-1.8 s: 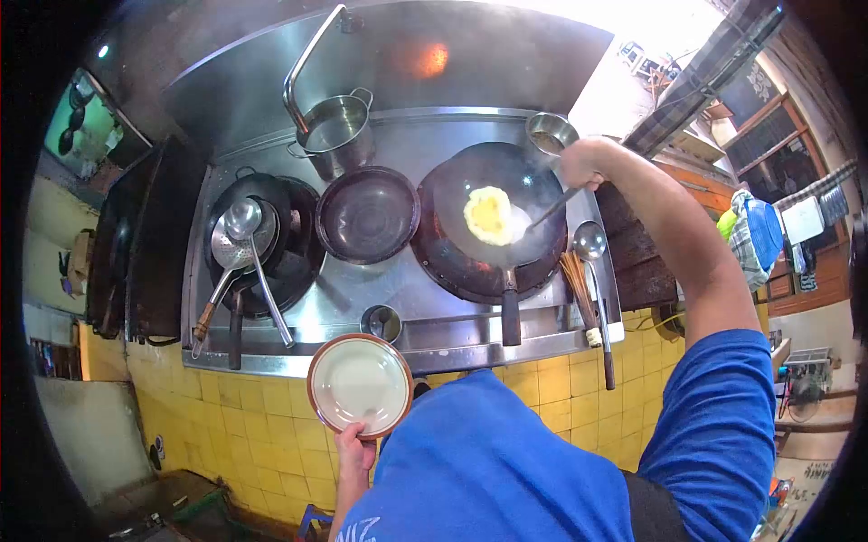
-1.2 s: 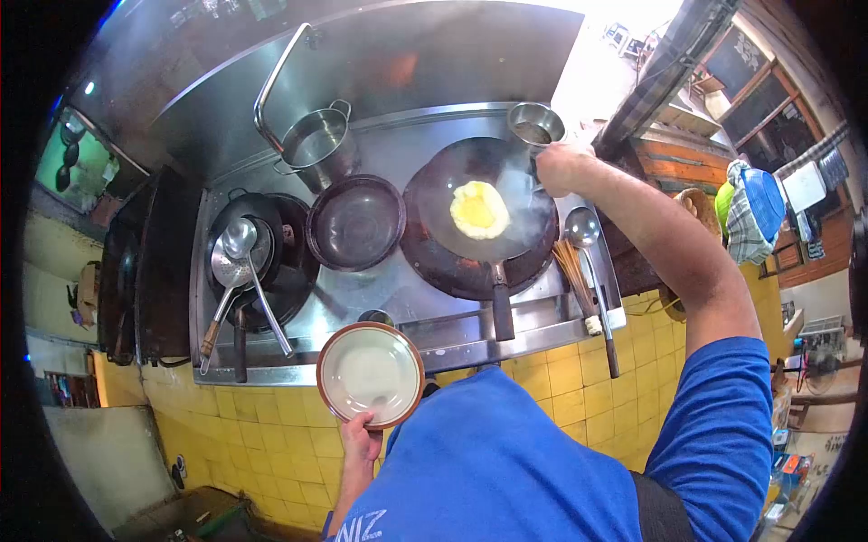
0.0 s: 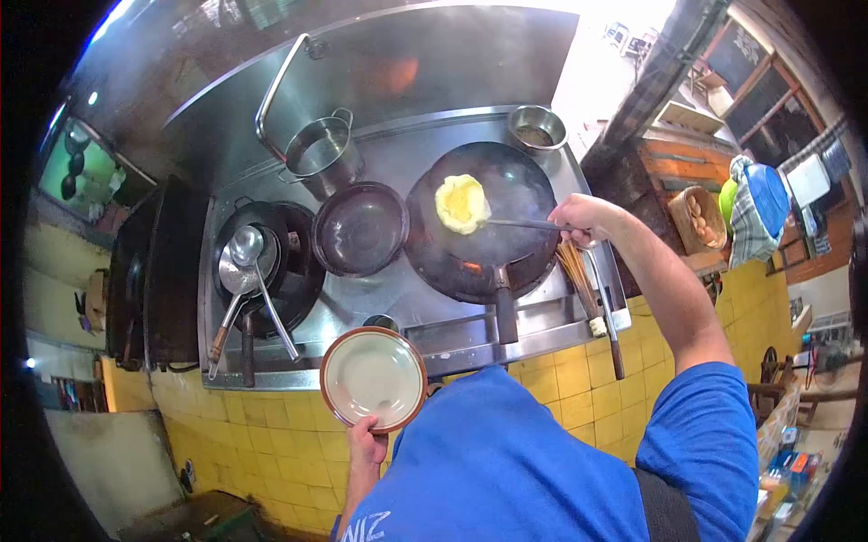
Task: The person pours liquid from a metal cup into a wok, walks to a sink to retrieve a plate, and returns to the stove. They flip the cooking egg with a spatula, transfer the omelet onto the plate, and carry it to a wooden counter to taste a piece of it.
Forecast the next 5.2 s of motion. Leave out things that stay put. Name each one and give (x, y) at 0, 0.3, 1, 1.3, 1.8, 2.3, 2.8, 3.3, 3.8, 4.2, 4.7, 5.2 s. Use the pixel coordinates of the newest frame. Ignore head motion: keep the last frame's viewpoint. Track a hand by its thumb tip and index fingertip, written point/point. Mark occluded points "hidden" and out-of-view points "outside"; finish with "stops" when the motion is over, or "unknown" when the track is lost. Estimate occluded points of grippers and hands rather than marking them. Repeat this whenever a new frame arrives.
cream plate with brown rim: (373, 379) (385, 364) (402, 359) (406, 370) (419, 378) (413, 362) (399, 367) (401, 371) (415, 380) (436, 409) (405, 404) (397, 393)
long-handled metal spatula: (515, 224) (540, 227) (546, 258) (564, 261) (554, 218) (533, 218) (517, 196) (526, 209) (528, 226) (529, 216) (511, 226) (523, 222)
yellow omelet: (461, 203) (489, 204) (485, 223) (489, 228) (478, 213) stops
left hand: (373, 415)/(365, 394) (382, 401)/(377, 381) (396, 397)/(392, 377) (405, 406)/(400, 387) (420, 414)/(412, 395) (410, 400)/(408, 384) (399, 402)/(396, 385) (400, 405)/(397, 387) (418, 418)/(410, 399) (446, 444)/(437, 426) (413, 441)/(407, 422) (400, 429)/(396, 411)
right hand: (561, 219)/(557, 225) (578, 292)/(572, 265) (596, 332)/(589, 307) (628, 337)/(618, 313) (597, 287)/(592, 264) (583, 250)/(576, 243) (562, 243)/(559, 230) (573, 246)/(569, 236) (577, 231)/(572, 230) (566, 196)/(566, 200) (550, 196)/(556, 199) (569, 190)/(571, 194)

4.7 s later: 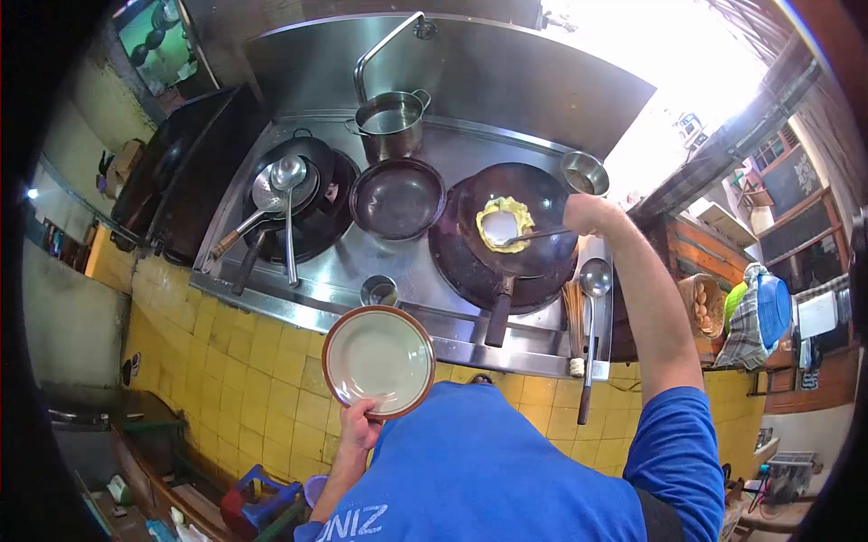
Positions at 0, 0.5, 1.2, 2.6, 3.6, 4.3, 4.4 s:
cream plate with brown rim: (378, 362) (374, 350) (381, 354) (375, 352) (359, 347) (351, 340) (351, 338)
left hand: (371, 398)/(372, 380) (363, 384)/(366, 368) (372, 391)/(373, 372) (362, 385)/(365, 369) (344, 380)/(348, 361) (340, 374)/(345, 357) (340, 372)/(345, 354)
right hand: (578, 221)/(582, 227) (596, 221)/(596, 227) (593, 217)/(593, 220) (572, 217)/(574, 220) (565, 236)/(566, 236) (567, 229)/(571, 230) (567, 227)/(571, 230)

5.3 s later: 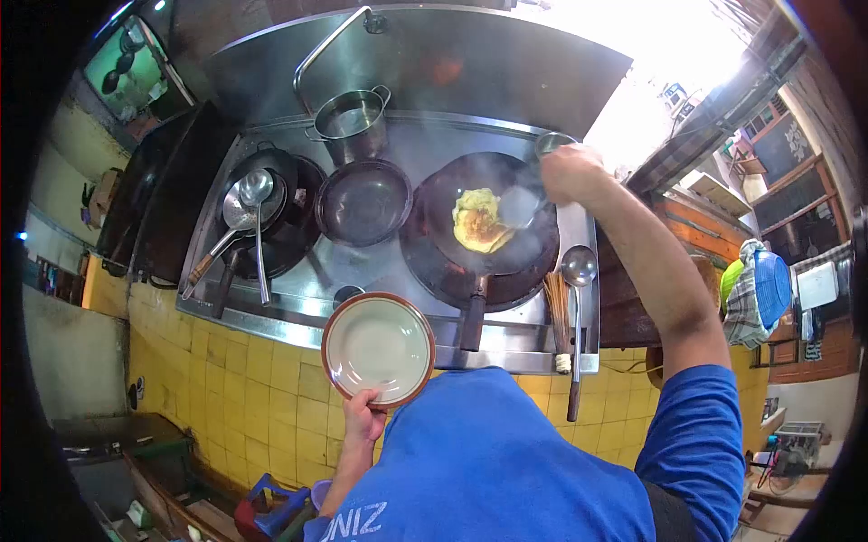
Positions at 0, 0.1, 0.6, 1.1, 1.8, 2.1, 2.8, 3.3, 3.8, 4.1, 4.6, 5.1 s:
cream plate with brown rim: (378, 350) (382, 351) (368, 371) (378, 347) (389, 349) (387, 354) (383, 356) (376, 358) (376, 357) (372, 358) (374, 353) (365, 368)
long-handled metal spatula: (534, 210) (520, 197) (519, 219) (534, 230) (530, 271) (531, 235) (554, 260) (549, 262) (514, 216) (528, 237) (523, 248) (504, 219)
yellow omelet: (480, 220) (480, 220) (471, 215) (495, 186) (491, 232) (488, 223) (485, 225) (485, 228) (485, 227) (486, 232) (474, 223) (474, 223)
left hand: (372, 389)/(372, 369) (376, 390)/(375, 370) (368, 406)/(365, 387) (371, 386)/(369, 364) (379, 387)/(378, 366) (377, 391)/(377, 371) (373, 394)/(373, 373) (369, 395)/(369, 373) (367, 396)/(368, 376) (365, 397)/(365, 376) (366, 393)/(366, 373) (361, 405)/(358, 383)
right hand: (559, 189)/(556, 186) (545, 194)/(542, 191) (559, 202)/(561, 208) (554, 275)/(551, 257) (564, 351)/(562, 322) (569, 313)/(567, 284) (602, 339)/(594, 310) (600, 331)/(590, 306) (559, 283)/(550, 257) (580, 295)/(571, 272) (580, 271)/(568, 266) (539, 196)/(548, 203)

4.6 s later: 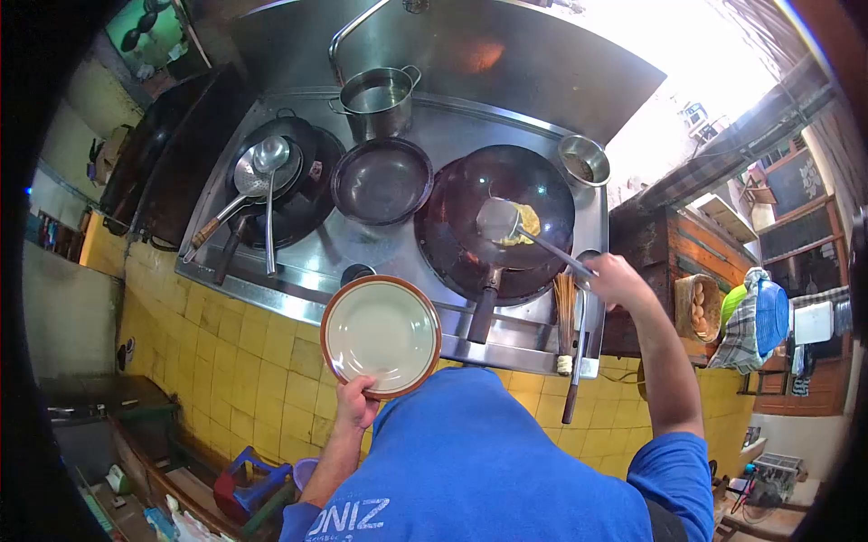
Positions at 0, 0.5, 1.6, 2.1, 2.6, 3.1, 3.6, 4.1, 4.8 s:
cream plate with brown rim: (381, 336) (370, 350) (380, 330) (358, 333) (358, 345) (356, 341) stops
long-handled metal spatula: (545, 245) (529, 215) (524, 219) (530, 215) (525, 219) (536, 228) (518, 219) (528, 232) (533, 200)
left hand: (369, 376)/(370, 355) (363, 388)/(361, 365) (365, 368)/(369, 347) (342, 368)/(345, 348) (348, 383)/(349, 361) (347, 380)/(348, 360) (343, 381)/(345, 358) (337, 376)/(346, 357) (349, 375)/(347, 354)
right hand: (599, 275)/(587, 269) (567, 196)/(574, 204) (567, 207)/(572, 215) (572, 213)/(575, 219) (568, 210)/(571, 216) (575, 214)/(577, 220) (562, 214)/(563, 216) (564, 227)/(565, 228) (560, 196)/(560, 189)

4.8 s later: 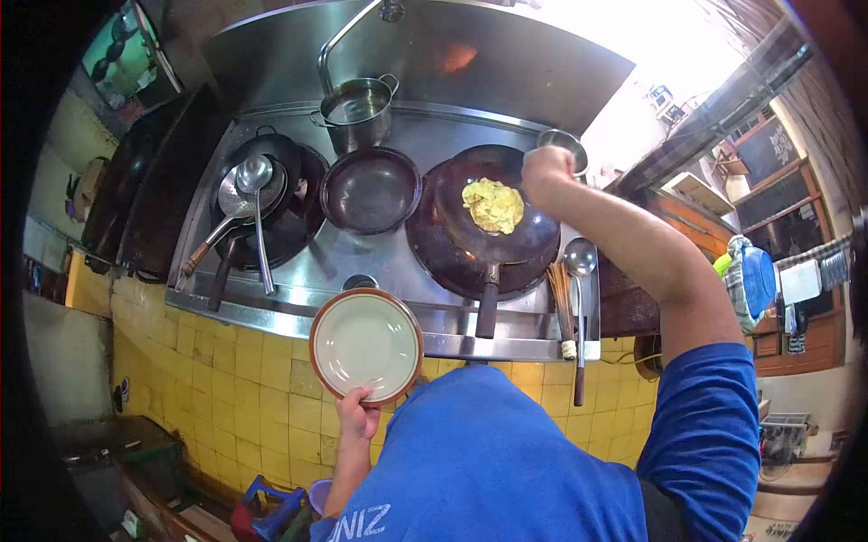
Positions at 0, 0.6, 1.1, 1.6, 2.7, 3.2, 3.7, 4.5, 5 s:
cream plate with brown rim: (366, 347) (382, 358) (395, 327) (408, 334) (394, 345) stops
long-handled metal spatula: (526, 194) (535, 210) (528, 232) (538, 280) (550, 213) (539, 218) (530, 201) (536, 203) (519, 195)
yellow omelet: (492, 206) (488, 202) (502, 182) (506, 227) (494, 193) stops
left hand: (365, 386)/(360, 365) (384, 397)/(376, 376) (389, 368)/(383, 342) (398, 371)/(396, 352) (387, 386)/(384, 364) stops
right hand: (552, 188)/(550, 181) (575, 196)/(575, 203) (536, 263)/(533, 253) (557, 369)/(559, 340) (596, 247)/(587, 244) (577, 248)/(575, 247) (560, 205)/(555, 199) (572, 222)/(570, 222) (551, 201)/(546, 198)

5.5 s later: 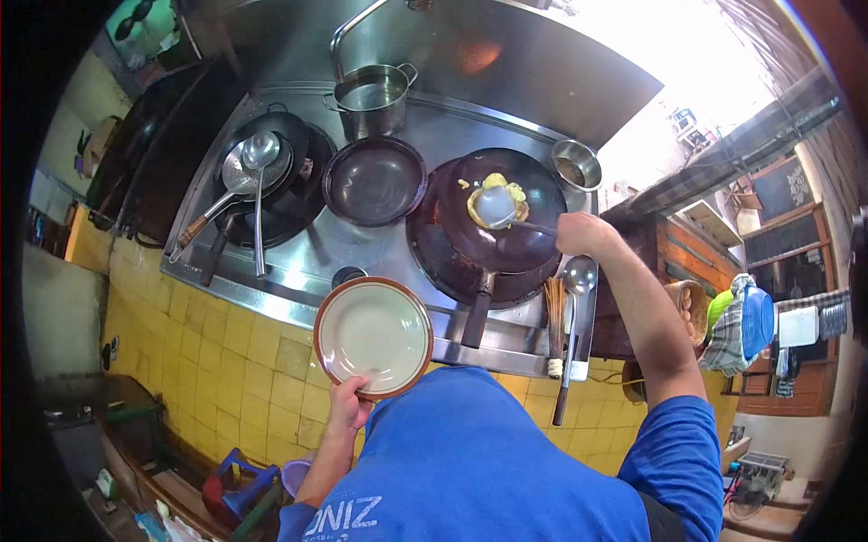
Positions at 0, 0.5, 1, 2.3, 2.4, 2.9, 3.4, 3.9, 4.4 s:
long-handled metal spatula: (529, 226) (522, 216) (533, 225) (521, 204) (520, 202) (523, 214) (556, 221) (531, 217) (515, 216)
yellow omelet: (496, 201) (496, 201) (496, 201) (500, 184) (498, 183) (497, 197) (487, 203) stops
right hand: (567, 236)/(568, 236) (556, 213)/(559, 218) (567, 242)/(565, 240) (552, 226)/(552, 225) (552, 223)/(551, 222) (568, 223)/(566, 227) (602, 241)/(595, 244) (569, 234)/(569, 233) (543, 245)/(543, 246)

